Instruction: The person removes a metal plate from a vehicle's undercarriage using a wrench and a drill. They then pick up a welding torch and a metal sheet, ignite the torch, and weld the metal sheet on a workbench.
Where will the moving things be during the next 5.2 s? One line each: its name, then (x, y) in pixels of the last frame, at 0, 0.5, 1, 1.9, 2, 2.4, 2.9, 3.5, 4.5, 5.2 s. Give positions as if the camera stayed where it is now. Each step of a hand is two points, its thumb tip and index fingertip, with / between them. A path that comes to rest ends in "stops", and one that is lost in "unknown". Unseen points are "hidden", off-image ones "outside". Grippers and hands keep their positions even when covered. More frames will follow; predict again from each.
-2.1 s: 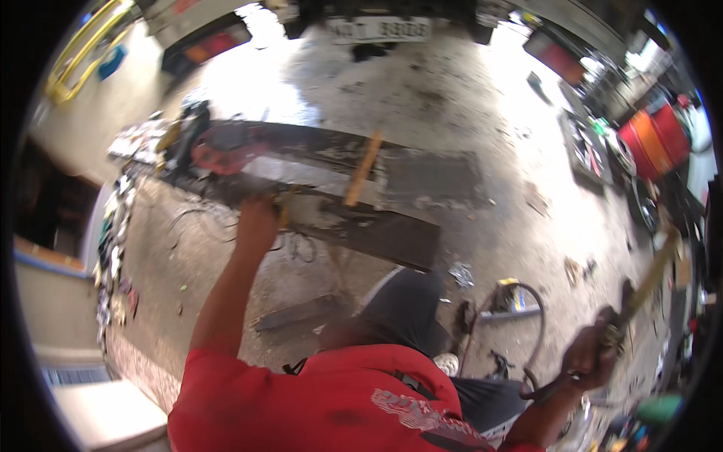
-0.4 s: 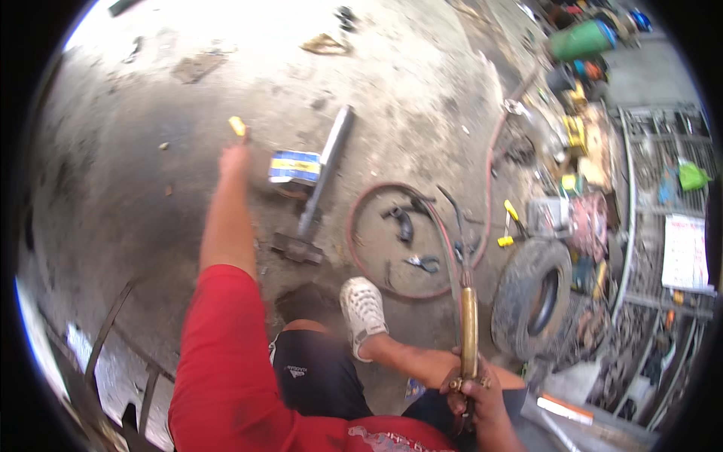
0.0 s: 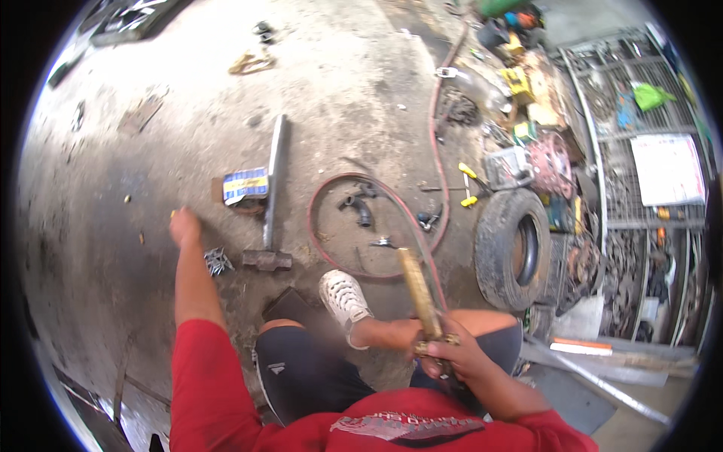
brass gas welding torch: (419, 292) (293, 303) (237, 324) outside outside (161, 432) outside outside outside (207, 424)
yellow lighter: (174, 214) (151, 205) (69, 221) outside hidden outside outside stops
grey metal sheet: (101, 399) (101, 399) (101, 399) (101, 399) (101, 399) (101, 399) (101, 399) (102, 402) (101, 380) (107, 381)
left hand: (185, 211)/(186, 212) (141, 194)/(147, 179) (47, 212)/(66, 206) outside outside outside outside unknown
right hand: (429, 348)/(414, 316) (326, 384)/(307, 334) (304, 410)/(275, 354) outside outside/(232, 444) outside/(230, 397) outside outside outside outside

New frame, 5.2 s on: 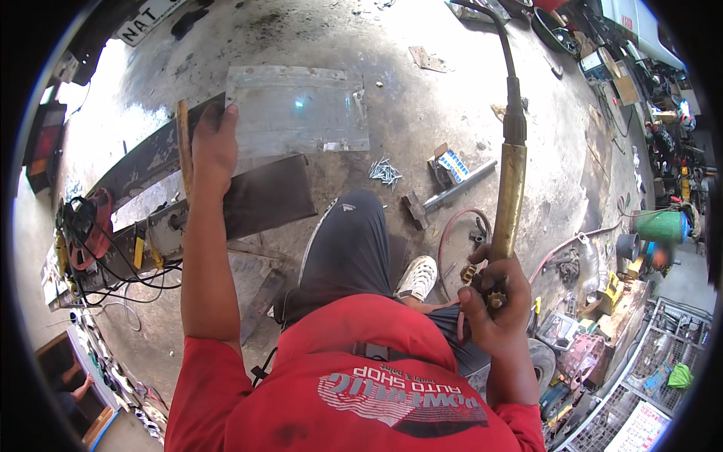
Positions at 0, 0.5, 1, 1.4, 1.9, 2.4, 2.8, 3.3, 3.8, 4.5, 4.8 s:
brass gas welding torch: (511, 186) (497, 194) (487, 210) (457, 199) (421, 155) (408, 165) (398, 160) stops
grey metal sheet: (297, 110) (305, 112) (310, 132) (303, 114) (295, 93) (284, 94) stops
left hand: (230, 107)/(226, 107) (226, 116)/(223, 116) (242, 135)/(230, 138) (230, 113)/(219, 113) (228, 104)/(217, 92) (222, 107)/(216, 91) (221, 107)/(218, 93) (220, 106)/(217, 92) (220, 105)/(212, 94) stops
right hand: (463, 291)/(482, 281) (480, 295)/(500, 261) (464, 318)/(479, 296) (444, 297)/(457, 283) (430, 254)/(442, 237) (426, 260)/(433, 242) (423, 257)/(426, 238) (423, 256)/(427, 237) unknown

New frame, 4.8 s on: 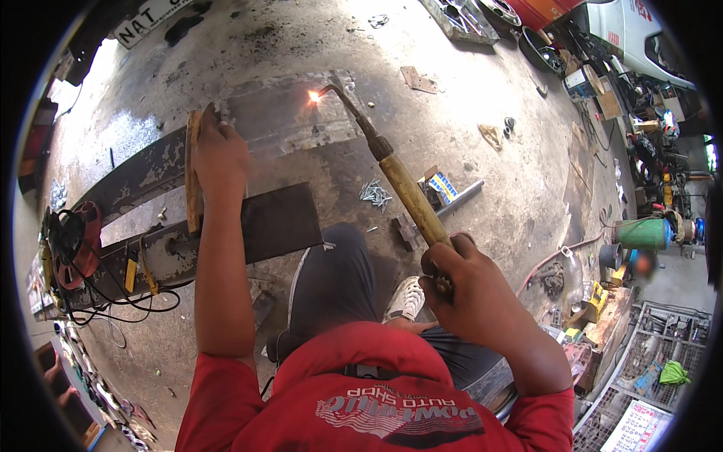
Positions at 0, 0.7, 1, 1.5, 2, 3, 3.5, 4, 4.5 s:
brass gas welding torch: (406, 190) (405, 190) (405, 189) (406, 190) (489, 164) (408, 192) stops
left hand: (221, 122)/(210, 107) (221, 121)/(210, 108) (222, 121)/(210, 109) (223, 120)/(215, 114) (215, 111)/(209, 124) stops
right hand: (430, 283)/(435, 267) (428, 283)/(434, 266) (428, 282)/(433, 266) (428, 283)/(433, 266) (481, 280)/(490, 266) (434, 287)/(439, 271) stops

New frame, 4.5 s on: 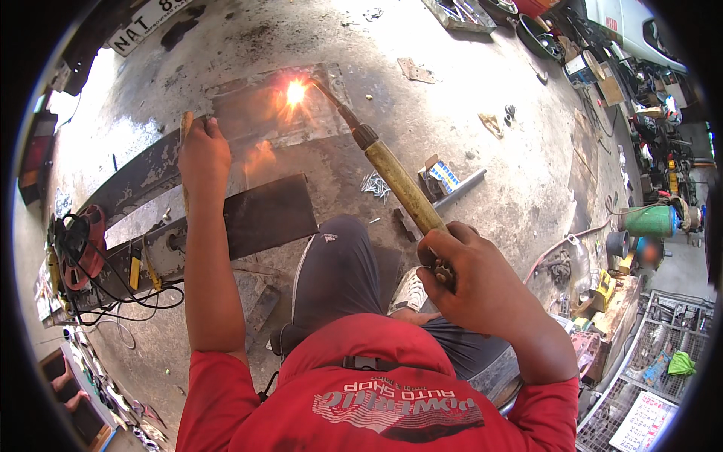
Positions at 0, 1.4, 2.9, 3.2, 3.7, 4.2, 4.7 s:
brass gas welding torch: (396, 179) (397, 177) (419, 171) (404, 174) (393, 174) (391, 174) (515, 130)
grey metal sheet: (278, 108) (278, 107) (277, 108) (277, 109) (275, 107) (275, 107) (268, 72)
left hand: (212, 119)/(206, 127) (212, 119)/(207, 126) (205, 115)/(197, 127) (205, 115)/(198, 127) (202, 116)/(198, 126) (204, 114)/(197, 126) (193, 79)/(189, 96)
right hand: (430, 274)/(430, 257) (426, 270)/(429, 253) (444, 275)/(449, 257) (436, 273)/(438, 255) (427, 267)/(429, 251) (426, 268)/(427, 248) (503, 255)/(513, 239)

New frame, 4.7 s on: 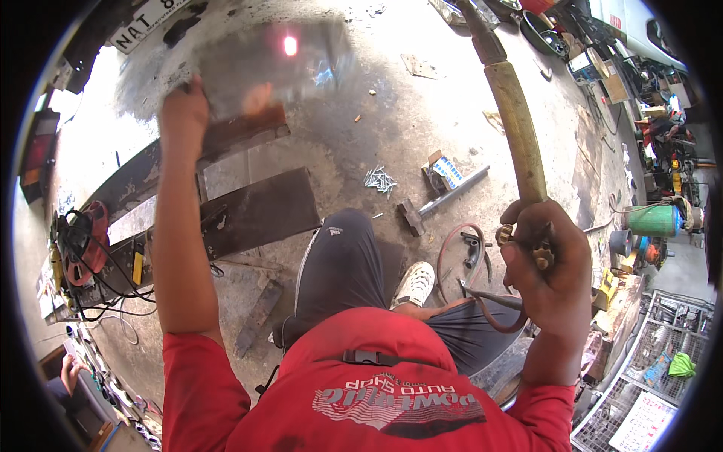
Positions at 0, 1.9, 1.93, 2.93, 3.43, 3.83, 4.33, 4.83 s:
brass gas welding torch: (516, 124) (389, 158) stops
grey metal sheet: (271, 68) (278, 97) stops
left hand: (196, 75)/(193, 91) (208, 98)/(200, 117) stops
right hand: (504, 249)/(514, 233) (419, 247)/(421, 231) stops

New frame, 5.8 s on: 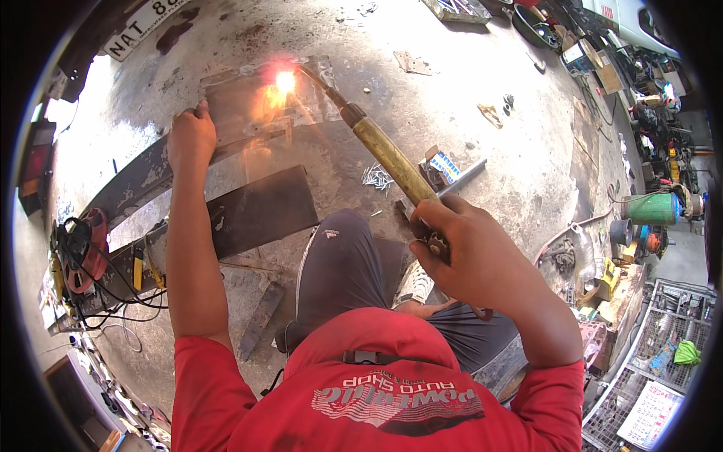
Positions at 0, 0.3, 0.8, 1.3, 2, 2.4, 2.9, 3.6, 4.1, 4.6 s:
brass gas welding torch: (386, 154) (385, 154) (384, 154) (384, 154) (385, 153) (385, 153) (385, 151) (419, 138) (466, 125) (391, 154)
left hand: (203, 102)/(194, 120) (203, 102)/(194, 121) (202, 102)/(194, 120) (203, 102)/(195, 119) (202, 102)/(195, 120) (203, 103)/(195, 120) (203, 102)/(194, 120) (194, 86)/(200, 94) (203, 105)/(192, 120) (201, 106)/(193, 119)
right hand: (421, 244)/(423, 227) (423, 245)/(422, 228) (421, 244)/(422, 227) (422, 244)/(421, 227) (421, 244)/(421, 225) (420, 244)/(422, 225) (419, 242)/(420, 224) (453, 247)/(458, 229) (481, 246)/(488, 229) (424, 248)/(429, 229)

